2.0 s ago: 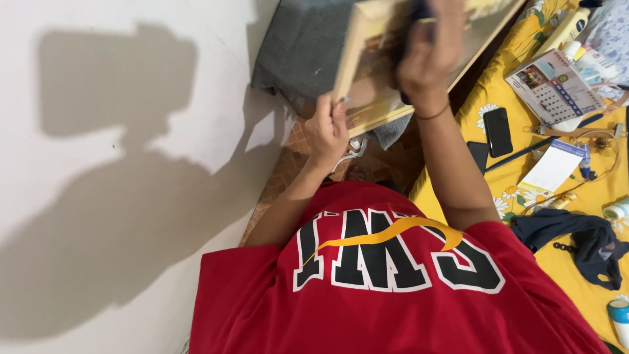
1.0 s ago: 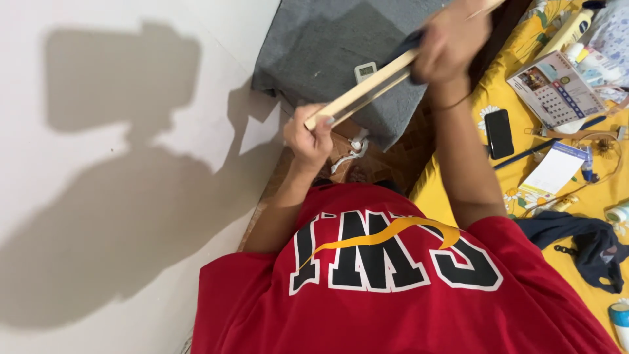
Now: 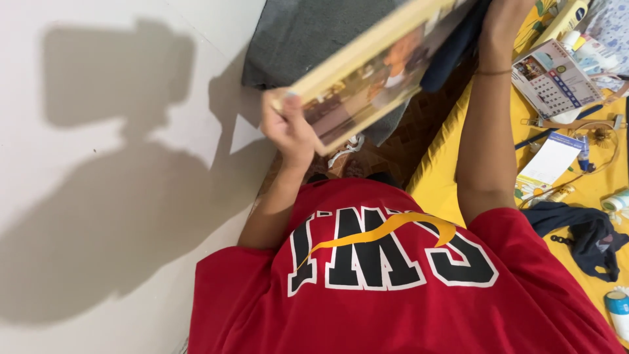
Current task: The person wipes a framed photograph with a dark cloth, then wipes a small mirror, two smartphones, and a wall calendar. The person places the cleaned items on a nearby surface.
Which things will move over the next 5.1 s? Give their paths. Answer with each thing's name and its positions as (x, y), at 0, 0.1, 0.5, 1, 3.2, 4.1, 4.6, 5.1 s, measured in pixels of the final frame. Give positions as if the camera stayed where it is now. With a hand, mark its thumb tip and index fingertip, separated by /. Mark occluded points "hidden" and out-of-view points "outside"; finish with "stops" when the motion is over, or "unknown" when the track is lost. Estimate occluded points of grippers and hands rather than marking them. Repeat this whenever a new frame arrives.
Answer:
wooden framed photo of a child: (383, 69) (370, 63) (392, 46) (426, 63) (386, 62) (437, 96) (376, 66) (362, 52)
dark navy wiping cloth: hidden hidden hidden (597, 49) (483, 61) (431, 73) (460, 61) (469, 57)
left hand: (290, 96)/(296, 104) (260, 87)/(272, 98) (251, 50)/(258, 37) (274, 56)/(292, 55) (270, 43)/(285, 51) (383, 92)/(379, 76) (294, 71)/(296, 67) (248, 24)/(264, 20)

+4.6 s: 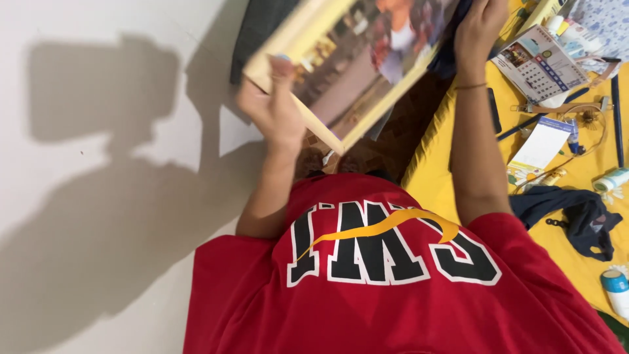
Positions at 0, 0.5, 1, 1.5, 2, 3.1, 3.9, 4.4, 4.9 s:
wooden framed photo of a child: (364, 54) (349, 42) (364, 54) (402, 52) (398, 68) (434, 118) (427, 70) (270, 30) (249, 19)
dark navy wiping cloth: (448, 49) (456, 43) (468, 35) (342, 57) (382, 67) (514, 29) (485, 107) (360, 129) (385, 129)
left hand: (282, 63)/(284, 60) (232, 17)/(249, 14) (280, 22)/(288, 17) (293, 37)/(304, 34) (321, 65)/(326, 69) (367, 90)/(368, 95) (308, 61)/(324, 62) (207, 43)/(223, 51) (221, 13)/outside
right hand: outside (437, 64)/(415, 47) (561, 17)/outside (350, 89)/(353, 47) (374, 92)/(400, 42) (525, 43)/(532, 31) (499, 106)/(479, 88) (379, 111)/(356, 111) (407, 112)/(386, 110)

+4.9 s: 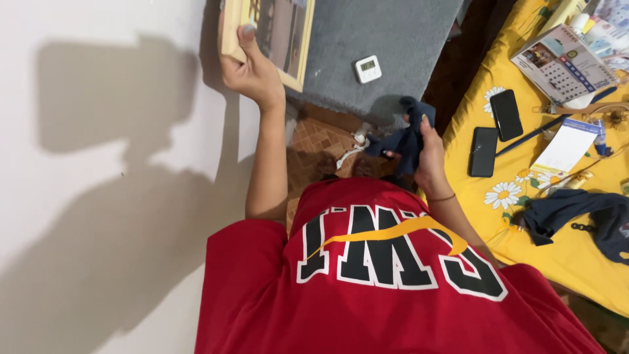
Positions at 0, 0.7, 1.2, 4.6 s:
wooden framed photo of a child: (273, 34) (271, 18) (284, 2) (284, 2)
dark navy wiping cloth: (405, 136) (403, 137) (409, 146) outside
left hand: (246, 29)/(227, 15) outside (264, 48)/(215, 35) outside
right hand: (428, 118)/(406, 116) (421, 126)/(406, 124) (427, 143)/(413, 136) outside

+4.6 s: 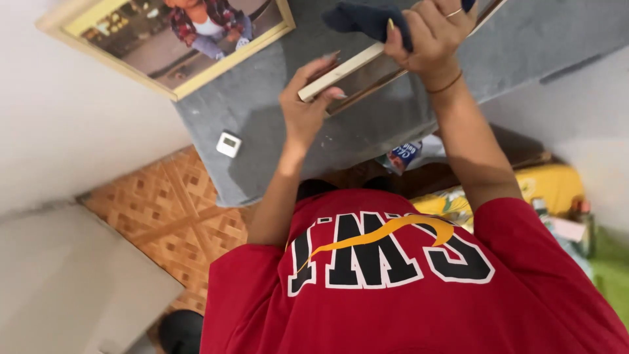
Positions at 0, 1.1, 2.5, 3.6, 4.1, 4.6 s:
dark navy wiping cloth: (378, 20) hidden (462, 116) (352, 148) (366, 105) outside
wooden framed photo of hands: (393, 61) (386, 64) (433, 109) (426, 121) (429, 125) (362, 174)
left hand: (342, 89)/(322, 55) (334, 78)/(328, 63) (412, 156)/(413, 139) (411, 165)/(411, 149) (409, 159)/(409, 144) (339, 221)/(334, 216)
right hand: (398, 25)/(407, 16) outside (497, 109)/(480, 117) (367, 155)/(349, 159) (375, 105)/(360, 103) outside

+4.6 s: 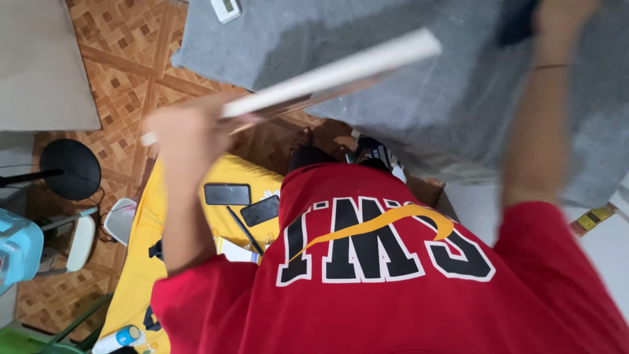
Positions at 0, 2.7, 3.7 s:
dark navy wiping cloth: (519, 24) hidden (539, 48)
wooden framed photo of hands: (300, 88) (320, 57) (312, 52)
left hand: (245, 114)/(244, 102) (269, 47)/(262, 51) (264, 34)/(254, 37)

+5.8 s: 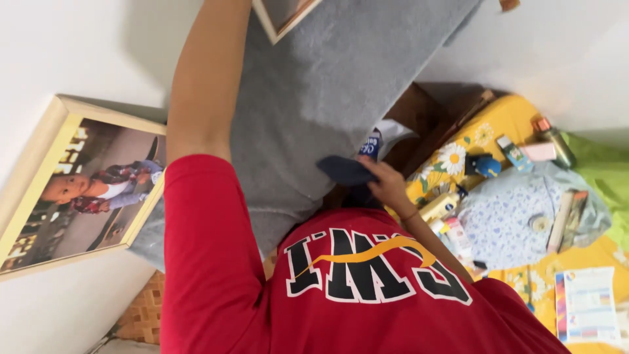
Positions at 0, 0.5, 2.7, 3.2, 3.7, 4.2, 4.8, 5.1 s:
dark navy wiping cloth: (348, 171) (424, 36) hidden hidden outside (203, 90) (243, 163) (253, 164)
wooden framed photo of hands: hidden (374, 15) outside outside outside outside hidden hidden
right hand: (367, 182)/(358, 158) (435, 39)/outside unknown

